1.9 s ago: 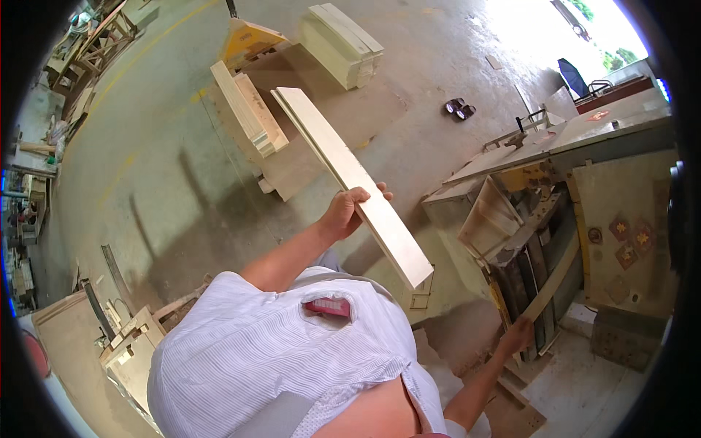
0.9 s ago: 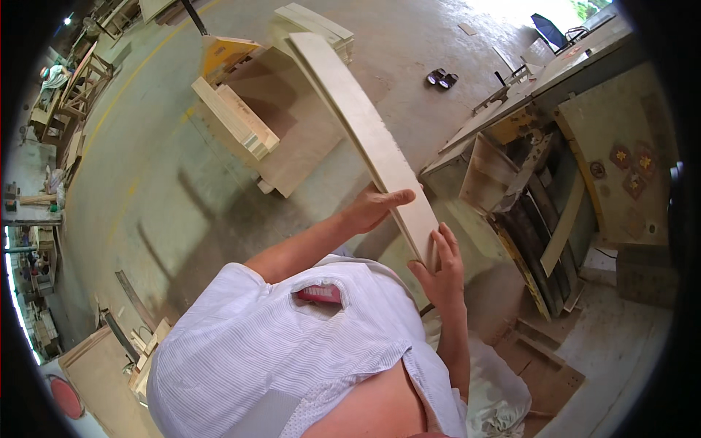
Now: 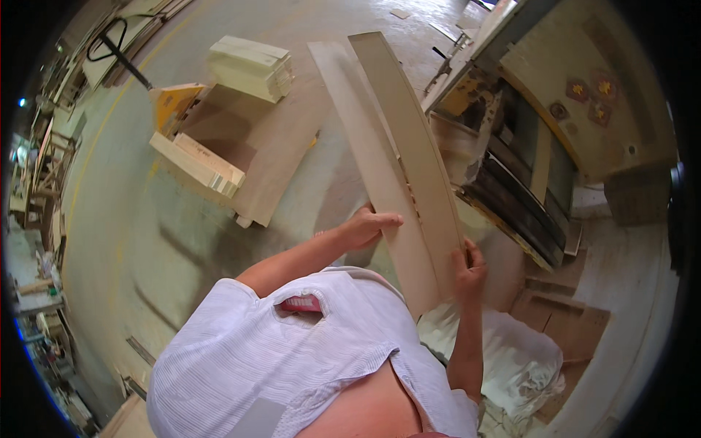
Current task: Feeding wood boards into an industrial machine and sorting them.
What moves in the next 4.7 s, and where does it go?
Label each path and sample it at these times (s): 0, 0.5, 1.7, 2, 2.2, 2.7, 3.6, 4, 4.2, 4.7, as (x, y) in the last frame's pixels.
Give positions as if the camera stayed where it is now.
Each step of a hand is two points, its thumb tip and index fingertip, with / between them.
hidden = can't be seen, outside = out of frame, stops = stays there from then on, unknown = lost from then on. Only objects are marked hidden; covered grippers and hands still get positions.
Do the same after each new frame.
pale wood board: (417, 153) (509, 214) (518, 237) (535, 242) (538, 229) (544, 203) (541, 181) (542, 170) stops
stained pale wood board: (378, 170) (385, 172) (349, 143) (342, 157) (322, 157) (303, 167) (298, 178) (289, 176) (289, 173) (304, 168)
left hand: (401, 218)/(407, 195) (389, 168)/(399, 178) (365, 146)/(361, 144) (338, 134)/(334, 131) (318, 141)/(323, 140) (296, 152)/(303, 151) (287, 165)/(291, 162) (277, 163)/(283, 160) (277, 162)/(284, 160) (290, 157)/(295, 155)
right hand: (459, 250)/(461, 240) (490, 306)/(488, 301) (458, 327)/(487, 318) (473, 316)/(498, 309) (483, 299)/(507, 292) (499, 271)/(519, 264) (516, 236)/(531, 234) (524, 218)/(533, 219) (528, 214)/(535, 214) (525, 207)/(529, 205)

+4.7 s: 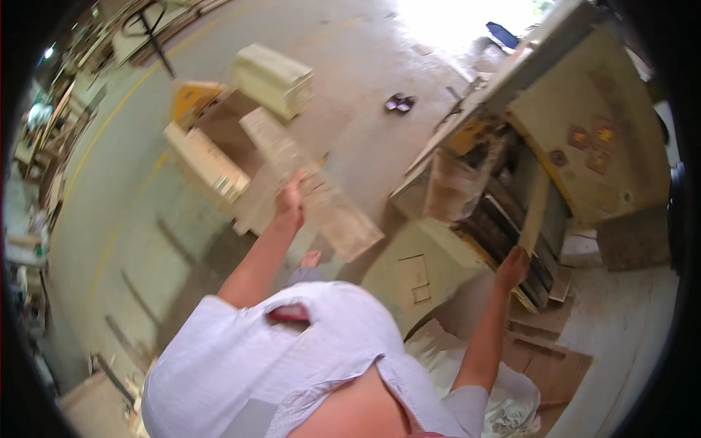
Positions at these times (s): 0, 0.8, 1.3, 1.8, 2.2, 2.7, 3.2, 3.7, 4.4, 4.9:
pale wood board: (535, 210) (557, 208) (557, 208) (557, 208) (557, 208) (557, 208) hidden hidden hidden hidden
stained pale wood board: (311, 184) (409, 187) (514, 278) (503, 304) (507, 296) (521, 275) (527, 258) (524, 250) (529, 237) (533, 232)
left hand: (301, 171)/(305, 170) (406, 225)/(408, 219) (439, 248)/(445, 227) (464, 250)/(485, 236) (472, 248)/(493, 234) stops
right hand: (515, 250)/(520, 248) (403, 293)/(430, 270) (429, 358)/(460, 357) (416, 373)/(446, 374) (428, 371)/(458, 368) (455, 354)/(482, 347) (467, 336)/(491, 332) (485, 317)/(504, 315) (498, 291)/(515, 288) (515, 280)/(522, 278)

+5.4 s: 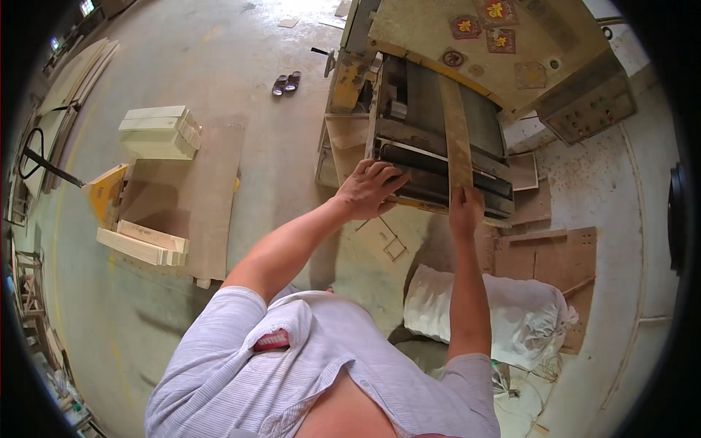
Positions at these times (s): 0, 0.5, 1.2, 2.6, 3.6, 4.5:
stained pale wood board: (458, 137) (458, 135) (477, 143) stops
left hand: (392, 203)/(405, 176) (391, 203)/(404, 176) (275, 215)/(278, 200) (197, 141)/(198, 144) (216, 65)/(215, 69) (256, 16)/(256, 19)
right hand: (457, 186)/(459, 193) (446, 187)/(449, 185) (302, 243)/(306, 235) (256, 101)/(262, 103) (272, 41)/(274, 45) (295, 9)/(300, 13)

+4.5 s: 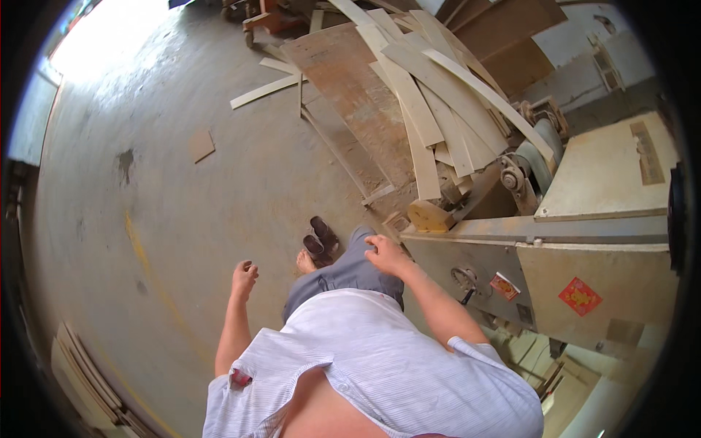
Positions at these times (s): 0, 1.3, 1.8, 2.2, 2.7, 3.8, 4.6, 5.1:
pale wood board: (495, 100) (494, 114) (461, 104) (422, 102) hidden hidden hidden hidden
stained pale wood board: (525, 166) (525, 166) (525, 166) (525, 166) (525, 166) (527, 130) (492, 106) hidden
left hand: (255, 266)/(251, 261) (444, 83)/(470, 69) (427, 74)/(453, 70) (393, 68)/(417, 66) (490, 107)/(518, 97) (495, 89)/(514, 93) (436, 40)/(460, 43) (380, 75)/(401, 66)
right hand: (366, 254)/(367, 242) (364, 201)/(363, 207) (299, 187)/(295, 193) (331, 175)/(329, 183) (300, 196)/(300, 199) (333, 194)/(330, 198) (338, 196)/(336, 198) (410, 128)/(420, 130)

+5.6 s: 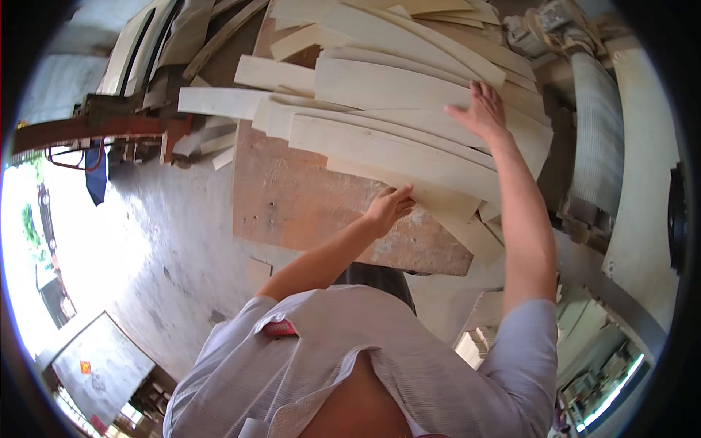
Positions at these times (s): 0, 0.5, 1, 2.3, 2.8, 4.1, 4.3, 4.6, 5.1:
bundle of pale wood boards: (400, 142) (386, 167) (389, 170) (379, 188) (368, 191) (366, 195) (360, 192) (349, 196) (336, 194)
pale wood board: (225, 103) (225, 103) (225, 103) (225, 103) (225, 103) (197, 159) (259, 199) (296, 200) hidden
left hand: (407, 186)/(411, 191) (395, 191)/(398, 193) (399, 200)/(400, 205) (376, 208)/(372, 215) (372, 212)/(368, 219) (170, 153)/(175, 149) (237, 196)/(243, 195) (322, 224)/(331, 217) (344, 200)/(355, 187)
right hand: (453, 111)/(476, 82) (439, 186)/(451, 161) (446, 194)/(456, 179) (417, 200)/(428, 167) (395, 223)/(413, 185) (393, 226)/(398, 200) (389, 215)/(388, 193) (360, 209)/(359, 185) (388, 189)/(396, 165)

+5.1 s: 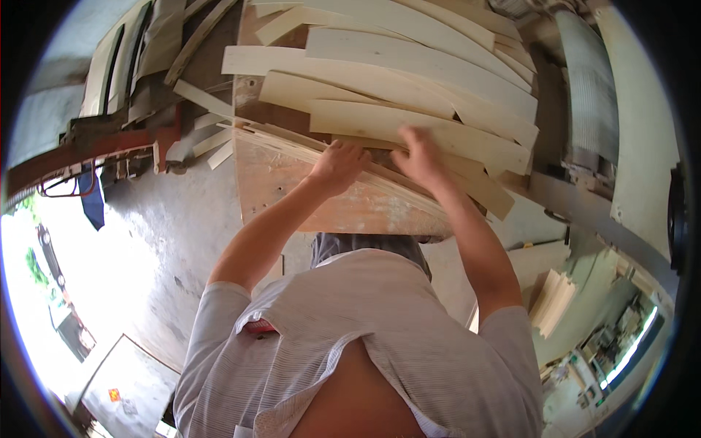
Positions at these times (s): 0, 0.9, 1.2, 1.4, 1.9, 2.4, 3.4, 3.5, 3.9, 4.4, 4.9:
bundle of pale wood boards: (345, 168) (341, 193) (341, 195) (342, 193) (342, 193) (343, 193) (340, 202) (340, 202) (336, 198) stops
small bunch of pale wood boards: (416, 126) (387, 153) (385, 153) (386, 155) (365, 147) (355, 155) (364, 174) (353, 169) (364, 172) (351, 185) hidden
pale wood board: (342, 72) (342, 72) (342, 72) (342, 72) (342, 72) (342, 72) (342, 72) (342, 72) (342, 72) (342, 72) (332, 84)
left hand: (354, 172)/(363, 157) (355, 193)/(373, 171) (355, 190)/(375, 167) (353, 192)/(375, 167) (352, 193)/(361, 179) (350, 198)/(358, 184) (352, 199)/(356, 192) (351, 201)/(355, 194) (352, 202)/(360, 190) (354, 203)/(374, 183) (351, 198)/(369, 176)
right hand: (397, 155)/(402, 130) (402, 168)/(415, 136) (400, 169)/(408, 142) (399, 173)/(407, 147) (400, 159)/(406, 137) (380, 167)/(378, 141) (407, 174)/(407, 163) (402, 181)/(403, 162) (399, 187)/(406, 162) (366, 196)/(366, 179) (400, 111)/(410, 82)

